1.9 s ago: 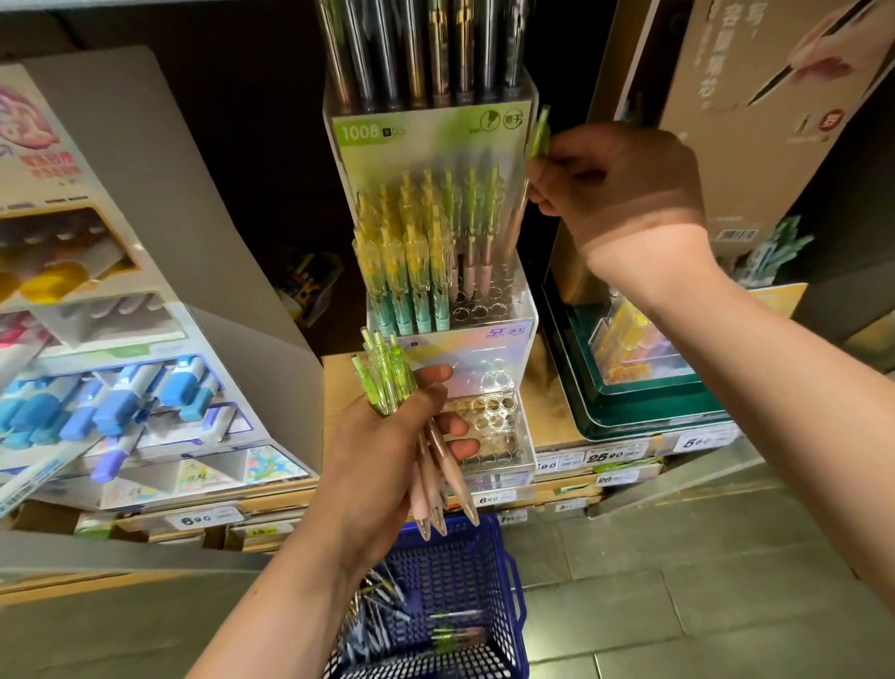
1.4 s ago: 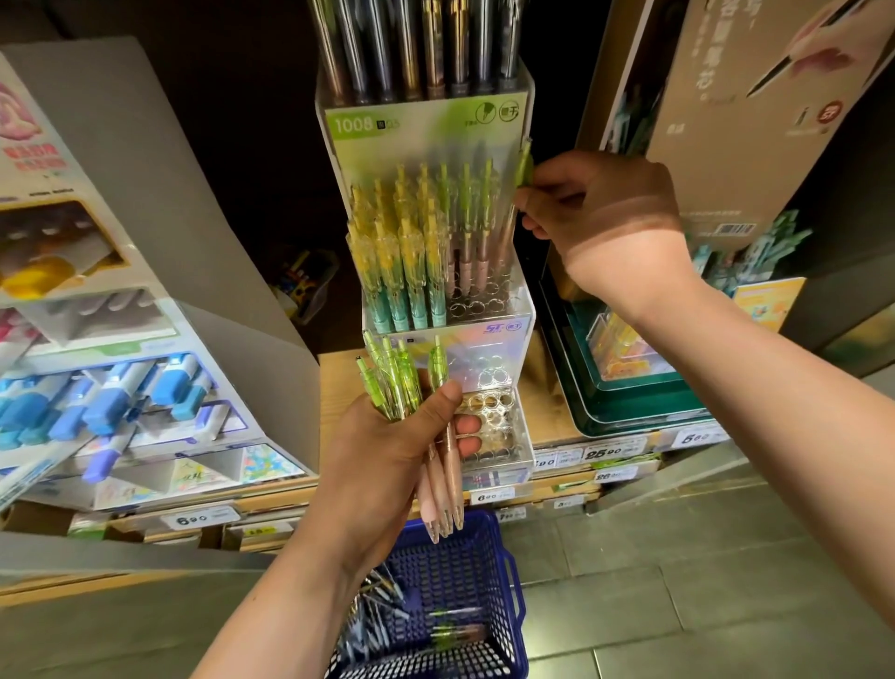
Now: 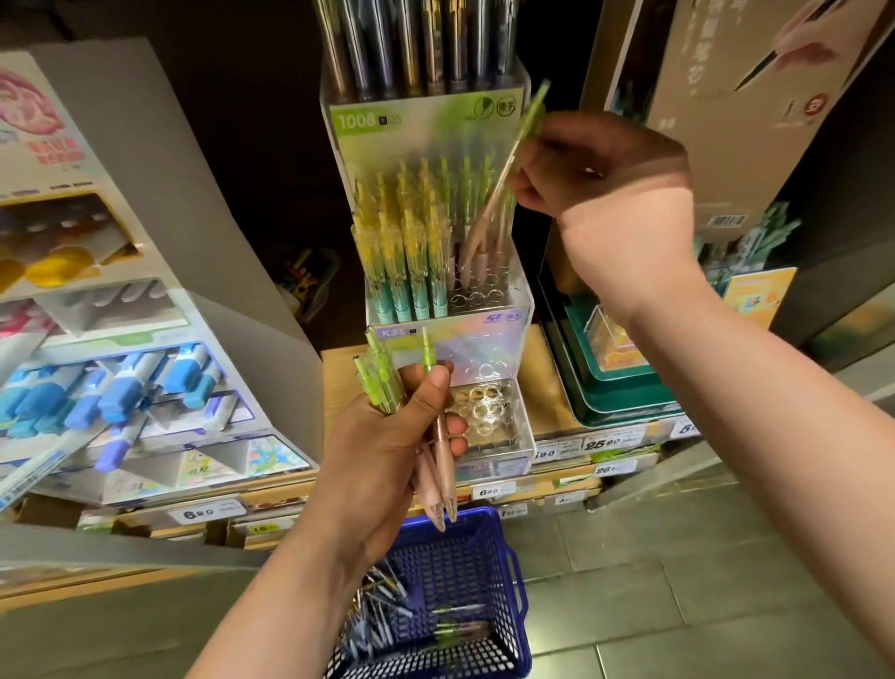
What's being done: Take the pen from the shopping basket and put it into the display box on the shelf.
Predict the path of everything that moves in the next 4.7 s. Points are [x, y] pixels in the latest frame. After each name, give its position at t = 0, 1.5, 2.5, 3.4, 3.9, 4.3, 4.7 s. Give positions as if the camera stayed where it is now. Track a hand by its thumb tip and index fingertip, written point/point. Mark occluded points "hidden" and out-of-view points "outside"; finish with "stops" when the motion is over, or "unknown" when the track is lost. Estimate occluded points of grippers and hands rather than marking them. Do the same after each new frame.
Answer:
bunch of green and pink pens: [407, 427] [426, 426] [423, 431] [433, 433] [432, 431] [434, 440] [437, 441]
green and pink pen: [439, 424] [511, 236] [483, 239] hidden hidden hidden hidden
green and pink pen: hidden hidden hidden [465, 390] [528, 155] [505, 168] [495, 202]
left hand: [445, 377]/[454, 377] [454, 385]/[478, 367] [454, 376]/[467, 361] [464, 373]/[485, 383] [444, 369]/[458, 366] [452, 399]/[429, 388] [456, 402]/[453, 379]
right hand: [526, 161]/[518, 145] [536, 205]/[539, 194] [476, 220]/[480, 212] [459, 346]/[459, 351] [542, 134]/[546, 129] [518, 141]/[514, 145] [507, 182]/[505, 172]

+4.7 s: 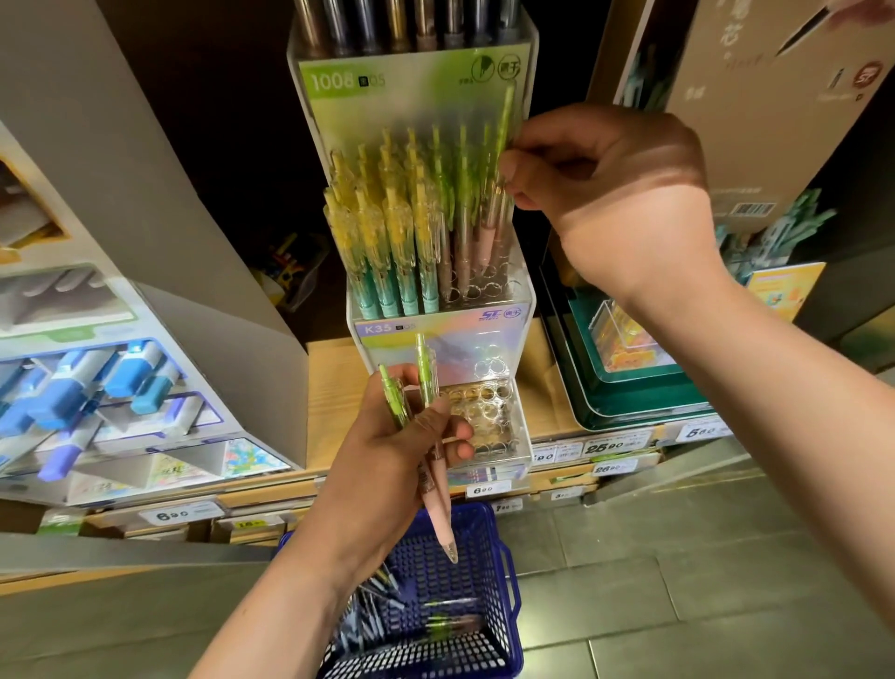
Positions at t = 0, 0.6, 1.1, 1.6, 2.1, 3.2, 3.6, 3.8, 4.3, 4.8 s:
green and pink pen: [494, 182] [485, 220] hidden hidden hidden hidden hidden hidden hidden hidden
green and pink pen: [432, 420] [454, 391] [538, 244] [521, 185] [506, 223] [503, 226] hidden hidden hidden hidden
green and pink pen: hidden [427, 451] [420, 453] [427, 434] [444, 398] [486, 140] [444, 230] [446, 239] stops
left hand: [447, 408]/[444, 382] [456, 386]/[469, 368] [432, 370]/[446, 387] [446, 383]/[439, 381] [451, 381]/[461, 359] [457, 386]/[459, 365] [453, 398]/[458, 381] [452, 405]/[457, 387] [435, 391]/[451, 385] [397, 346]/[447, 360]
right hand: [509, 159]/[506, 148] [466, 305]/[481, 324] [576, 204]/[563, 190] [543, 156]/[529, 133] [519, 205]/[511, 205] [505, 134]/[503, 126] [454, 217]/[452, 207] [459, 229]/[452, 221] [472, 252]/[458, 246] [489, 269]/[478, 272]

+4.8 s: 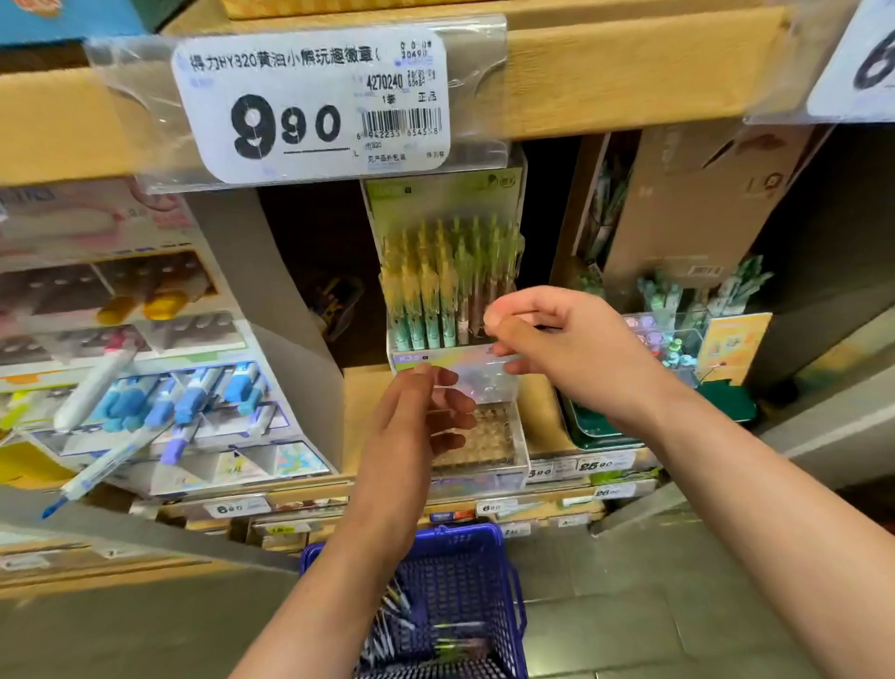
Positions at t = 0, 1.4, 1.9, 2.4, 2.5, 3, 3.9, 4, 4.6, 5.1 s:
green and pink pen: hidden [451, 630] [451, 630] [440, 623] [425, 614] [391, 613] [391, 619] [390, 619] hidden hidden
green and pink pen: hidden hidden hidden hidden hidden hidden [454, 628] [438, 612] hidden hidden
left hand: [426, 371]/[461, 383] [400, 620]/[398, 612] [407, 599]/[402, 587] [396, 601]/[399, 602] [396, 600]/[400, 605] [395, 588]/[400, 591] [401, 590]/[408, 592] [399, 588]/[405, 589] [391, 587]/[396, 589] [384, 596]/[391, 595]
right hand: [492, 319]/[484, 321] [436, 649]/[437, 632] unknown

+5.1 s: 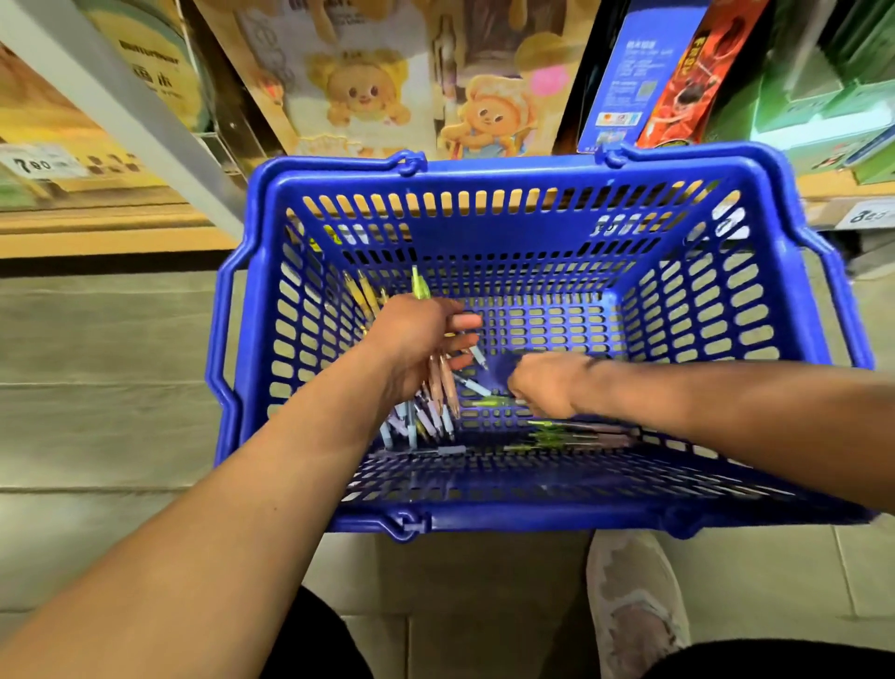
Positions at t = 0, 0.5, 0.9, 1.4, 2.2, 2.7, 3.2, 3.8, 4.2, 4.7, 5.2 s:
bunch of green and pink pens: [434, 347] [459, 335] [444, 337] [444, 350] [453, 353] [455, 349] [481, 346] [470, 342] [464, 346] [469, 351] [447, 337]
green and pink pen: [515, 402] [521, 333] hidden hidden hidden hidden hidden hidden hidden hidden hidden
green and pink pen: hidden hidden [577, 427] [560, 401] hidden hidden hidden hidden hidden hidden hidden
green and pink pen: hidden hidden hidden [581, 429] [581, 429] [546, 387] [496, 346] hidden hidden hidden hidden
green and pink pen: hidden hidden hidden hidden [585, 441] [585, 441] [585, 441] [582, 442] [569, 412] [489, 359] hidden
left hand: [451, 308]/[465, 312] [477, 298]/[488, 302] [458, 305]/[463, 312] [470, 309]/[474, 311] [477, 307]/[471, 313] [484, 313]/[486, 319] [504, 307]/[507, 317] [487, 304]/[490, 320] [487, 308]/[490, 319] [487, 308]/[457, 321] [461, 297]/[472, 314]
right hand: [537, 391]/[534, 394] [469, 345]/[473, 338] [570, 421]/[566, 418] [542, 384]/[541, 387] [555, 402]/[550, 407] [539, 384]/[541, 382] [495, 331]/[495, 330] [595, 428]/[572, 431] [557, 396]/[552, 398] [483, 337]/[484, 338] [523, 405]/[522, 399]

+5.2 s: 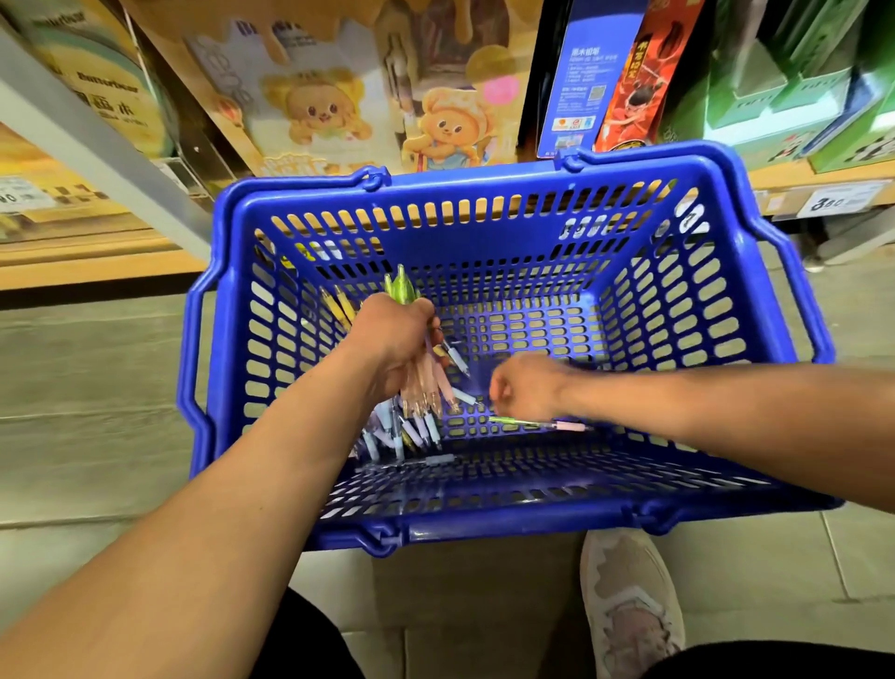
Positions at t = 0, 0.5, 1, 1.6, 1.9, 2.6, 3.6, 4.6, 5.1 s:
bunch of green and pink pens: [417, 344] [427, 329] [436, 323] [496, 460] hidden hidden hidden hidden hidden
green and pink pen: [541, 423] [533, 413] [531, 353] hidden hidden hidden hidden hidden hidden
left hand: [429, 305]/[440, 320] [464, 296]/[451, 309] [462, 290]/[469, 289] [530, 344]/[558, 353] unknown
right hand: [502, 408]/[500, 402] [511, 419]/[513, 404] [474, 344]/[480, 333] [738, 306]/[762, 284] unknown

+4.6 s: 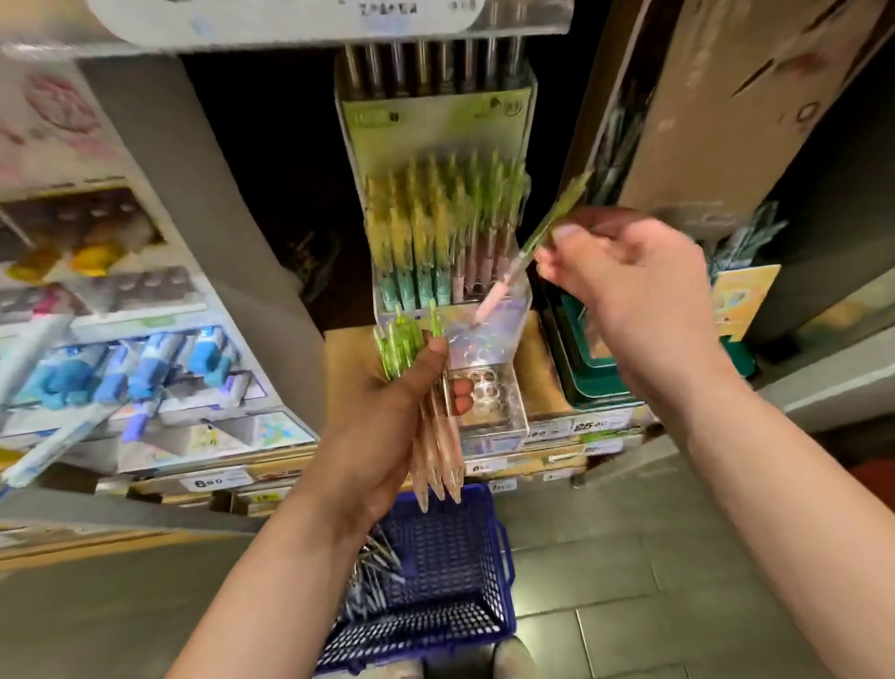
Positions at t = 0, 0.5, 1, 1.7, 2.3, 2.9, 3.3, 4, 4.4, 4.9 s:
bunch of green and pink pens: [425, 409] [429, 382] [442, 381] [436, 382] [440, 389] [453, 377] [442, 390] [448, 401] [460, 394] [460, 400]
green and pink pen: [531, 249] [477, 231] [477, 243] stops
green and pink pen: hidden hidden [461, 368] [544, 221] [496, 241] stops
green and pink pen: hidden hidden hidden hidden [462, 391] [482, 368] [563, 228] [514, 243] stops
left hand: [442, 344]/[455, 346] [445, 326]/[454, 323] [464, 329]/[481, 335] [465, 338]/[467, 323] [466, 339]/[465, 334] [491, 326]/[497, 324] [470, 347]/[478, 331] [475, 351]/[482, 343] [482, 344]/[494, 341] [477, 343]/[498, 338]
right hand: [557, 237]/[552, 223] [489, 215]/[488, 203] [476, 275]/[481, 289] [578, 188]/[567, 189] [515, 225]/[508, 209] [491, 314]/[485, 316] [600, 190]/[590, 190] [528, 226]/[523, 215] [535, 273]/[527, 276] [482, 354]/[461, 341]

